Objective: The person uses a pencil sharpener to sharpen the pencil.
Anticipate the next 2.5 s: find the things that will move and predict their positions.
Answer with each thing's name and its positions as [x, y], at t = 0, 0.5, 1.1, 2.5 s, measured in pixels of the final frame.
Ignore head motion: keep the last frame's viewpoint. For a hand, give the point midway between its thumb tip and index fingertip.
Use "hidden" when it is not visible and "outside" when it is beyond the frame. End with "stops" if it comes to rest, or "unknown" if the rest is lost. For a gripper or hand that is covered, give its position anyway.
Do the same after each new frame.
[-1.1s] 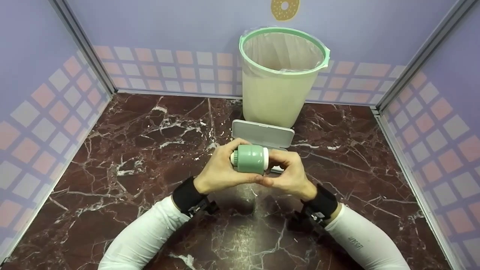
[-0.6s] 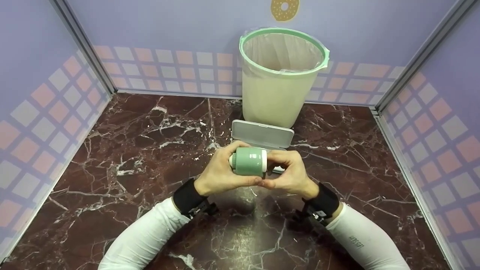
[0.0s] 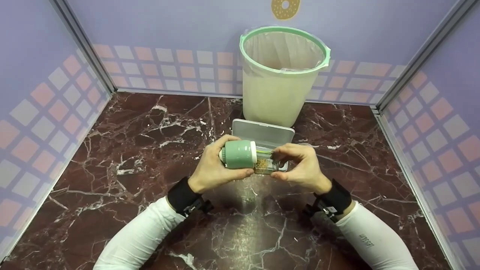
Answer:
green pencil sharpener: [239, 154] [240, 156] [245, 161] [258, 176]
clear plastic shavings drawer: [265, 163] [274, 149] [293, 85] [298, 48]
left hand: [245, 155] [246, 157] [251, 162] [260, 177]
right hand: [270, 161] [278, 148] [296, 87] [302, 49]

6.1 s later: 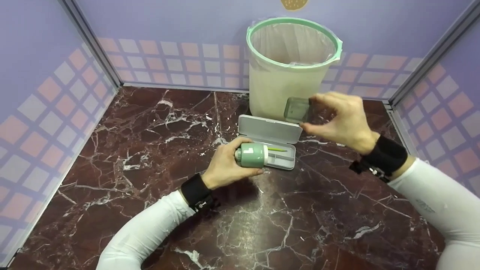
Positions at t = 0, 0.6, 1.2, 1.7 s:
green pencil sharpener: hidden [249, 153] [251, 158] [258, 169]
clear plastic shavings drawer: hidden [286, 152] [273, 167] [275, 175]

